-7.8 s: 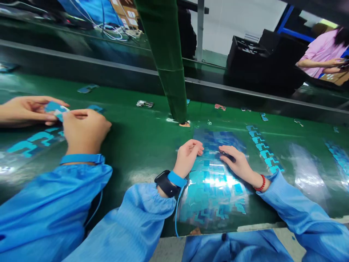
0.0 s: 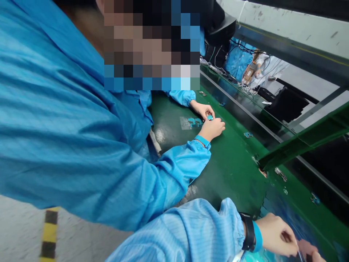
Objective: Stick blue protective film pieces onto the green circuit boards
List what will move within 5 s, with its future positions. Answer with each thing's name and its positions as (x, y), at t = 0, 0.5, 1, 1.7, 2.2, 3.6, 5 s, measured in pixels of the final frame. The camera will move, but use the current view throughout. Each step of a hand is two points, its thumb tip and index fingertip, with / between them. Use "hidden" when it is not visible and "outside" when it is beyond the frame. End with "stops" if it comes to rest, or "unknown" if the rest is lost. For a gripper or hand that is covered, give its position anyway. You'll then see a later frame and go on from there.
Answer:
green circuit board: (280, 173) (280, 173) (280, 173) (280, 173) (280, 173) (284, 189) outside
copper-backed blue film piece: hidden hidden hidden (294, 246) (306, 248) outside outside
left hand: (295, 255)/(297, 255) (291, 252)/(291, 255) (290, 251)/(290, 238) (303, 245)/(289, 253) (300, 246)/(297, 251) (296, 192)/(294, 187) outside

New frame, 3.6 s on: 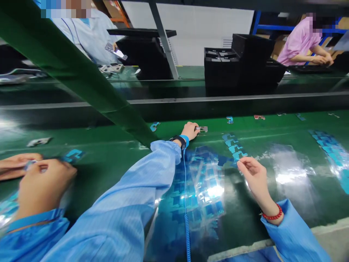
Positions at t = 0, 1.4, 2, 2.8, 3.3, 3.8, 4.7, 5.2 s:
green circuit board: (202, 130) (204, 187) (209, 181) (207, 182) (204, 184) (200, 186) (207, 182) (208, 184)
copper-backed blue film piece: (229, 162) (205, 186) (203, 184) (195, 188) (189, 191) (184, 194) (200, 185) (200, 186)
left hand: (201, 128)/(199, 125) (184, 196)/(193, 180) unknown
right hand: (238, 163)/(239, 162) (210, 185)/(214, 182) (209, 183)/(213, 179) (208, 183)/(213, 179) (209, 183)/(213, 179) stops

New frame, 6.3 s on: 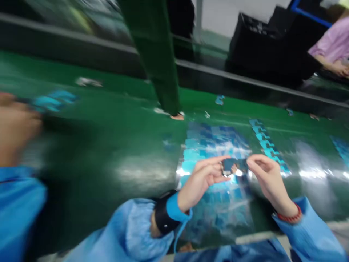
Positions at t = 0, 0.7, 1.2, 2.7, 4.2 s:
green circuit board: (234, 167) (236, 152) (233, 150) (233, 149) (243, 149)
left hand: (223, 175)/(233, 161) (229, 177)/(235, 159) (228, 175)/(235, 160) (235, 170)/(233, 159) (234, 168)/(232, 160)

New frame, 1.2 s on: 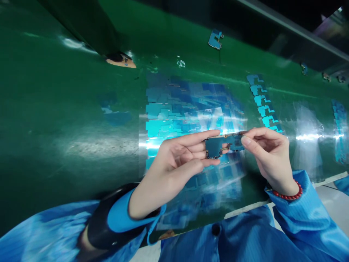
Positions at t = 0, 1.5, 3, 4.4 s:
green circuit board: (224, 145) (223, 142) (226, 142) (234, 92)
copper-backed blue film piece: (224, 144) (223, 143) (222, 142) (233, 91)
left hand: (213, 157)/(225, 134) (223, 149)/(222, 131) (222, 146)/(220, 133) (193, 128)/(199, 117)
right hand: (242, 140)/(244, 140) (240, 140)/(243, 139) (242, 139)/(246, 139) (236, 103)/(238, 83)

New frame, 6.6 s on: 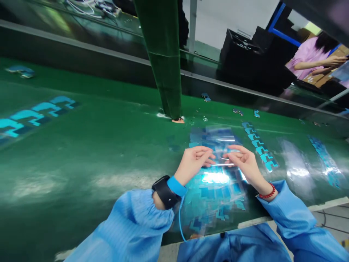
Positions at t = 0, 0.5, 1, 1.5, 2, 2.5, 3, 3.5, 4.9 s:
clear backing sheet: (224, 159) (289, 160) (293, 163) stops
strip of blue film pieces: (259, 146) (259, 146) (259, 146) (258, 139) (262, 151) (265, 161) (261, 160) (261, 160) (206, 168)
left hand: (216, 153)/(213, 155) (201, 146)/(202, 147) (202, 146)/(203, 148) (204, 148)/(205, 149) (204, 147)/(204, 149) (204, 148)/(205, 149) (204, 148)/(205, 149) (205, 149)/(207, 149) (216, 154)/(210, 145)
right hand: (229, 152)/(228, 148) (295, 157)/(300, 156) (255, 156)/(262, 143) (259, 151)/(260, 146) (261, 175)/(262, 162) (264, 191)/(267, 174) (302, 182)/(297, 178) (332, 176)/(327, 175) (215, 162)/(210, 153)

